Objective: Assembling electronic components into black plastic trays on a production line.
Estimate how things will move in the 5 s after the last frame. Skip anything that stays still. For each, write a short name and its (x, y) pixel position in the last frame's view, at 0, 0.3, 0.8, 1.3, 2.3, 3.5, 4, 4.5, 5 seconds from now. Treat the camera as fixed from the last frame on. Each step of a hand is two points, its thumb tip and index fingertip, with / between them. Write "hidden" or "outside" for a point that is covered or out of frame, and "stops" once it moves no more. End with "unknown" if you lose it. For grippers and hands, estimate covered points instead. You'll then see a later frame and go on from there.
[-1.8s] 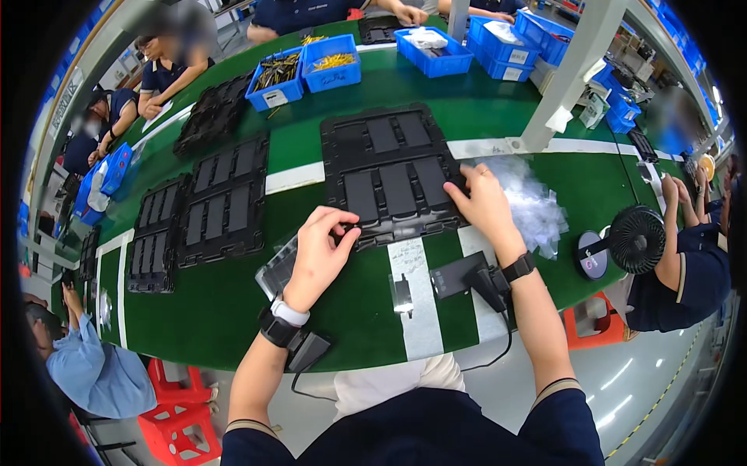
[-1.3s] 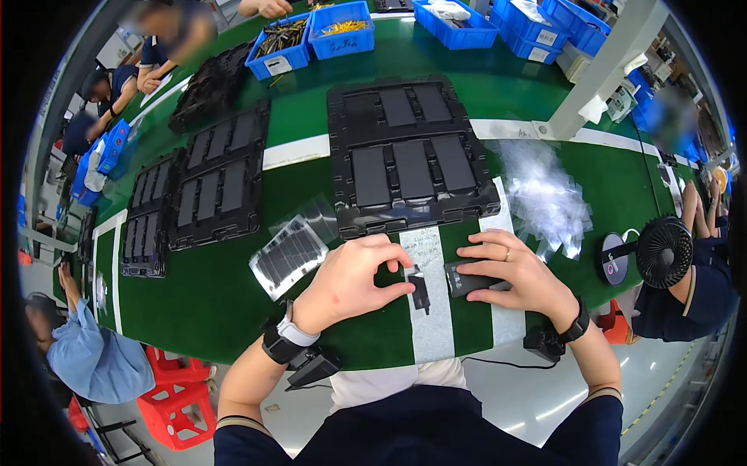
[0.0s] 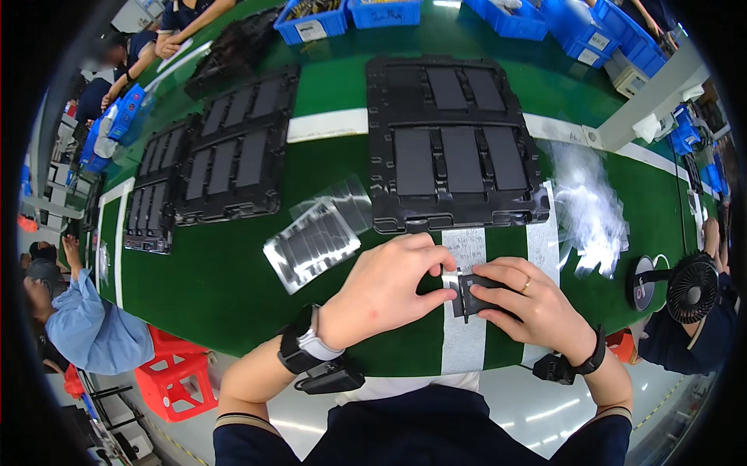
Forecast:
flat black battery cell: (490, 294) (475, 262) (442, 225) (449, 225) (455, 241) (466, 237) (458, 236) (450, 256) (445, 239)
small clear film strip with black sticker: (454, 294) (461, 243) (444, 206) (449, 209) (470, 210) (479, 208) (478, 203) (472, 216) (468, 208)
left hand: (450, 294)/(449, 268) (459, 271)/(466, 207) (435, 224)/(438, 202) (440, 225)/(436, 208) (436, 233)/(440, 212) (450, 229)/(448, 222) (440, 238)/(447, 216) (426, 246)/(435, 230) (441, 237)/(439, 215)
right hand: (487, 315)/(480, 291) (483, 269)/(479, 232) (461, 225)/(460, 205) (473, 221)/(476, 211) (455, 246)/(448, 220) (467, 242)/(462, 220) (459, 238)/(453, 213) (451, 263)/(443, 236) (449, 246)/(443, 221)

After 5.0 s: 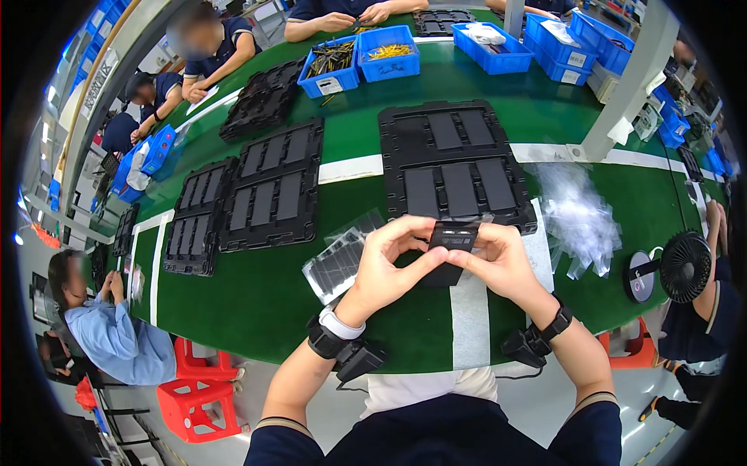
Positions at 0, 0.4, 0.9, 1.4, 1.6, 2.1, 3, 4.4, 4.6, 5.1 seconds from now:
flat black battery cell: (448, 253) (425, 239) (414, 238) (412, 238) (417, 233) (414, 221) (452, 252) (416, 133) (408, 134) (408, 134)
small clear film strip with black sticker: (460, 223) (460, 230) (436, 314) (436, 314) (436, 314) (436, 314) (436, 314) (436, 314) (436, 314) (542, 215)
left hand: (442, 249)/(440, 231) (420, 229)/(418, 219) (401, 225)/(408, 227) (396, 224)/(407, 229) (400, 228)/(413, 228) (402, 225)/(410, 226) (427, 237)/(432, 211) (441, 215)/(440, 211) (407, 201)/(414, 202) (408, 199)/(416, 204)
right hand: (449, 255)/(443, 237) (453, 259)/(460, 267) (433, 230)/(432, 220) (436, 225)/(424, 190) (442, 224)/(436, 202) (433, 211)/(431, 223) (455, 245)/(456, 228) (435, 162)/(434, 145) (443, 222)/(444, 202) (530, 229)/(530, 207)

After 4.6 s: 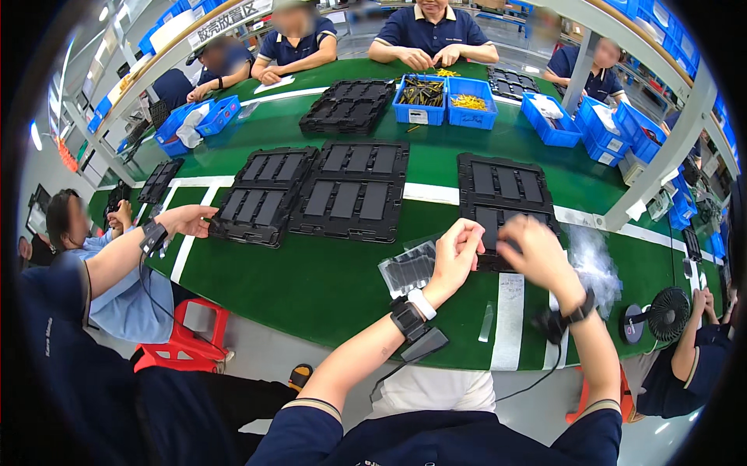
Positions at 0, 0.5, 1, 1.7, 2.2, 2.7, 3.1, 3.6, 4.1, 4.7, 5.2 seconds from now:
flat black battery cell: (373, 200) (373, 200) (373, 200) (373, 200) (373, 200) (373, 200) (373, 200) (384, 193) (442, 132) (547, 229) (551, 229)
small clear film strip with black sticker: (486, 322) (577, 262) hidden hidden hidden hidden hidden hidden hidden hidden hidden
black plastic tray of batteries: (353, 189) (353, 189) (353, 189) (353, 189) (353, 189) (353, 189) (354, 184) (353, 178) (380, 128) (508, 206) (513, 215)
right hand: (503, 254)/(506, 239) (563, 273)/(566, 256) (588, 241)/(590, 234) (587, 239)/(587, 234) (584, 241)/(584, 236) (580, 243)/(581, 238) (577, 240)/(576, 235) (575, 239)/(574, 234) (576, 241)/(575, 234) (578, 235)/(575, 233) (550, 251)/(560, 231)

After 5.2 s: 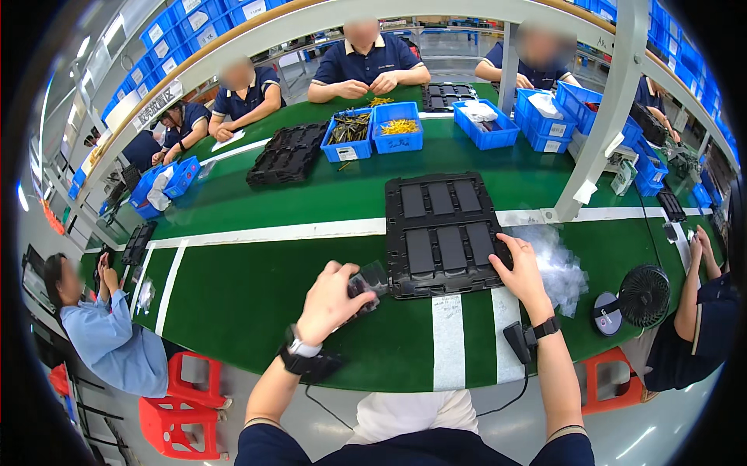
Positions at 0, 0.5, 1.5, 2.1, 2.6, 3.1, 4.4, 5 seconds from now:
flat black battery cell: (480, 243) (480, 243) (480, 243) (480, 243) (480, 243) (460, 238) (421, 283) (417, 284)
clear sheet of black stickers: (366, 285) (343, 272) (425, 293) (431, 296) (437, 322) stops
left hand: (371, 298)/(357, 274) (354, 285)/(342, 261) (424, 286)/(425, 280) (426, 287)/(426, 280) (440, 324)/(440, 305) (439, 325)/(443, 311) (433, 283)/(434, 268) (429, 275)/(427, 267)
right hand: (492, 258)/(500, 235) (484, 254)/(489, 234) (432, 280)/(436, 273) (441, 272)/(442, 271) (507, 237)/(511, 235) (474, 253)/(477, 240) (446, 279)/(448, 255) (448, 274)/(450, 267)

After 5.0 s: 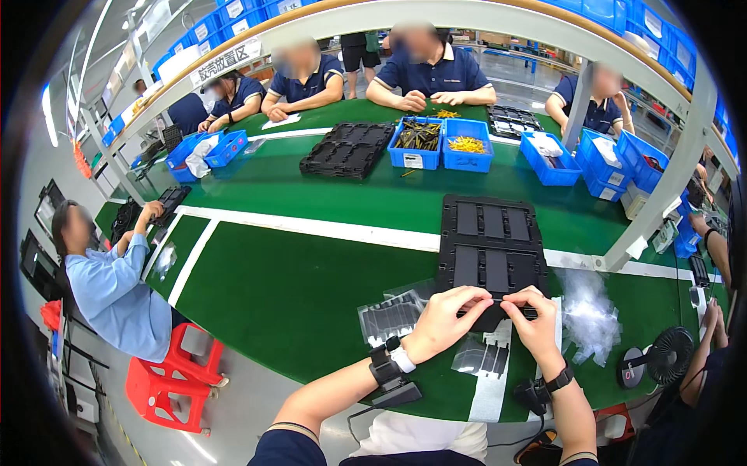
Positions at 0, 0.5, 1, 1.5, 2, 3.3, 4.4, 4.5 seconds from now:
flat black battery cell: (490, 315) (489, 314) (489, 314) (490, 314) (493, 314) (511, 304) (510, 307) (504, 309)
left hand: (486, 304)/(486, 295) (488, 305)/(490, 293) (489, 304)/(490, 293) (486, 305)/(488, 294) (486, 310)/(488, 300) (462, 312)/(464, 306) (482, 326)/(483, 315) (481, 327)/(482, 321)
right hand: (502, 306)/(505, 299) (504, 305)/(510, 297) (504, 305)/(507, 296) (507, 304)/(510, 298) (505, 309)/(508, 304) (493, 322)/(503, 315) (505, 313)/(508, 288) (507, 313)/(508, 288)

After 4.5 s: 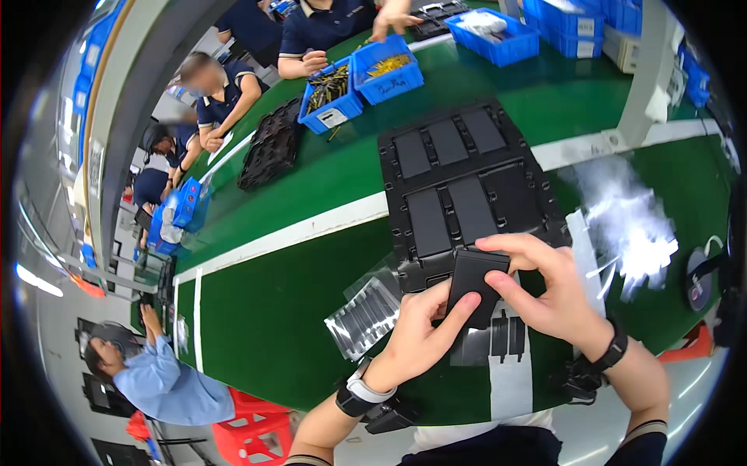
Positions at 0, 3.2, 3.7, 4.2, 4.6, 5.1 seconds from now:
flat black battery cell: (475, 289) (578, 321) (578, 321) (578, 321) (575, 307) (537, 316)

